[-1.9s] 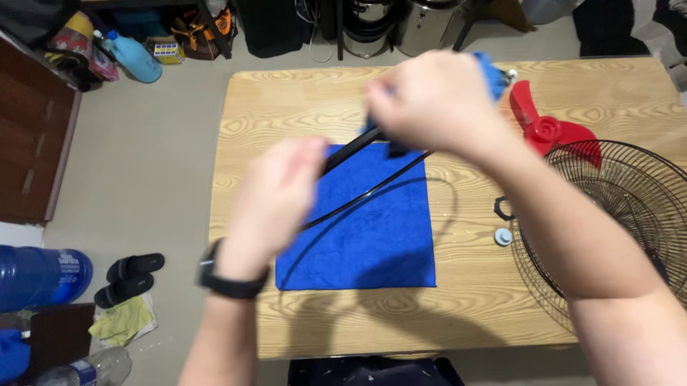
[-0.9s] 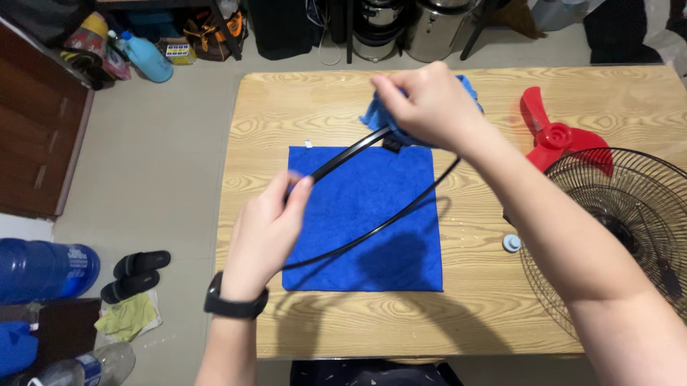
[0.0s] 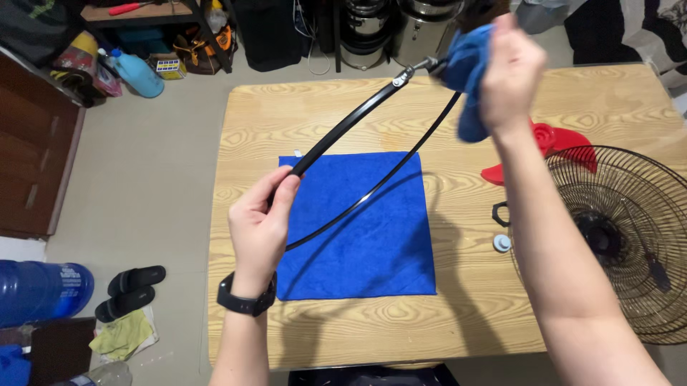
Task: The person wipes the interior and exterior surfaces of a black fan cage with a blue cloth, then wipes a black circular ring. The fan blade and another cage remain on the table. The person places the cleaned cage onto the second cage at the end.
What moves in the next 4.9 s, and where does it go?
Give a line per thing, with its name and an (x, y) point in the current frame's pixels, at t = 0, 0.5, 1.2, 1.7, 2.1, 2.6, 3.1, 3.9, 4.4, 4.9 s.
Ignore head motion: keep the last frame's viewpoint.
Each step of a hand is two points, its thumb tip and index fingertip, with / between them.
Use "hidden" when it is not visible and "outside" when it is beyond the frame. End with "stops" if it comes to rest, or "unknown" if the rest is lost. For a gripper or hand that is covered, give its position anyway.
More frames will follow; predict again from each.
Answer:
black circular fan rim ring: (360, 166) (381, 180) (367, 197) (369, 209) (365, 206) (369, 199) (390, 178) (394, 165) (377, 178) (379, 177)
small light blue wiping cloth: (469, 75) (575, 57) (433, 130) (417, 155) (435, 137) (473, 134) (455, 97) (481, 101) (430, 122) (493, 102)
left hand: (294, 179)/(293, 165) (282, 206)/(285, 195) (278, 208)/(285, 202) (386, 158)/(366, 174) (346, 159)/(348, 167) (292, 197)/(298, 205) (372, 141)/(370, 176) (259, 186)/(297, 194) (277, 173)/(325, 206) (225, 206)/(281, 231)
right hand: (511, 23)/(507, 64) outside (416, 96)/(422, 109) (372, 134)/(381, 140) (402, 101)/(410, 119) (458, 82)/(453, 113) (374, 107)/(406, 119) (450, 56)/(460, 74) (392, 92)/(414, 113) (469, 50)/(473, 87)

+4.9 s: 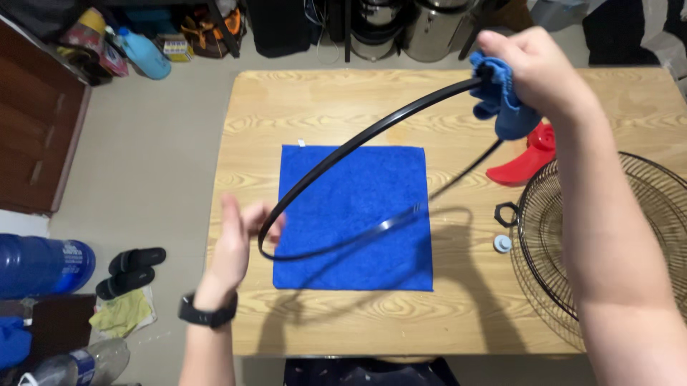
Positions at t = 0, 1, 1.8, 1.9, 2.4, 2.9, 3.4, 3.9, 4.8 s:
black circular fan rim ring: (384, 172) (359, 183) (310, 158) (294, 143) (247, 121) (351, 221) (306, 229) (205, 167) (243, 148)
small light blue wiping cloth: (502, 99) (462, 118) (501, 102) (474, 154) (383, 214) (383, 214) (383, 214) (381, 204) (423, 298)
left hand: (229, 196)/(284, 222) (271, 207)/(275, 221) (214, 195)/(223, 191) (186, 193)/(203, 191) (91, 229)/(129, 229) (237, 250)/(247, 243) (197, 250)/(206, 240) (96, 220)/(102, 206) (134, 204)/(138, 200)
right hand: (481, 45)/(483, 84) (456, 65)/(452, 96) (554, 86)/(524, 75) (520, 129)/(498, 122) (424, 183)/(399, 179) (454, 242)/(455, 226) (425, 258)/(416, 254) (389, 225)/(395, 211) (419, 325)/(414, 296)

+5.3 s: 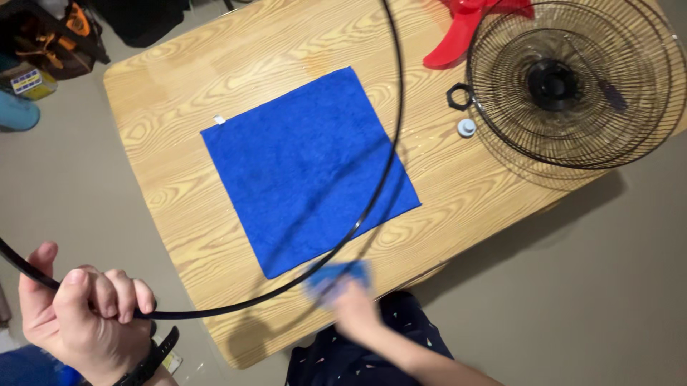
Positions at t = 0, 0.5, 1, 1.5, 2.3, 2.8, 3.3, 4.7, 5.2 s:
black circular fan rim ring: (182, 118) (190, 131) (232, 201) (244, 221) (282, 194) (328, 222) (333, 209) stops
small light blue wiping cloth: (338, 281) (456, 186) (376, 79) (388, 128) (407, 66) stops
black wire fan cage with solid hub cap: (553, 84) (553, 84) (553, 84) (553, 84) (553, 84) (553, 84) (553, 84) (490, 43) (353, 164)
black wire fan cage with open hub: (550, 87) (550, 87) (550, 87) (550, 87) (550, 87) (550, 87) (550, 87) (550, 87) (533, 74)
left hand: (78, 271)/(54, 245) (106, 256)/(89, 226) (120, 253)/(149, 245) (131, 267)/(118, 257) (163, 254)/(168, 239) (229, 243)/(221, 236) (356, 146)/(339, 134) (386, 111)/(376, 111) (310, 264)/(308, 254)
right hand: (341, 302)/(335, 287) (448, 211)/(440, 186) (379, 103)/(362, 84) (387, 150)/(372, 129) (394, 172)/(391, 166) (426, 201)/(427, 191) (610, 157)/(601, 163) (652, 114)/(666, 112) (581, 140)/(568, 143)

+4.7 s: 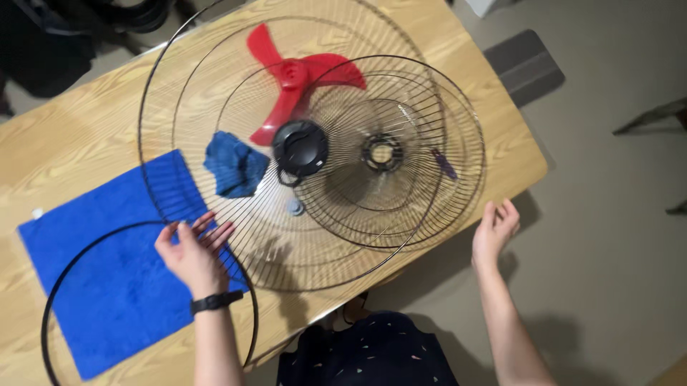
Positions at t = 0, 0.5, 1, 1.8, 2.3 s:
black wire fan cage with solid hub cap: (299, 148) (199, 254) (168, 275) (142, 290) (142, 290)
black wire fan cage with open hub: (381, 152) (381, 160) (379, 167) (262, 190) (159, 232)
left hand: (182, 224)/(177, 222) (132, 372)/(140, 357) outside/(135, 380) (122, 310)/(144, 276) (91, 382)/(102, 350)
right hand: (491, 205)/(508, 201) (441, 221)/(437, 220) (453, 225)/(450, 212) (384, 228)/(377, 210) (330, 173)/(319, 177)

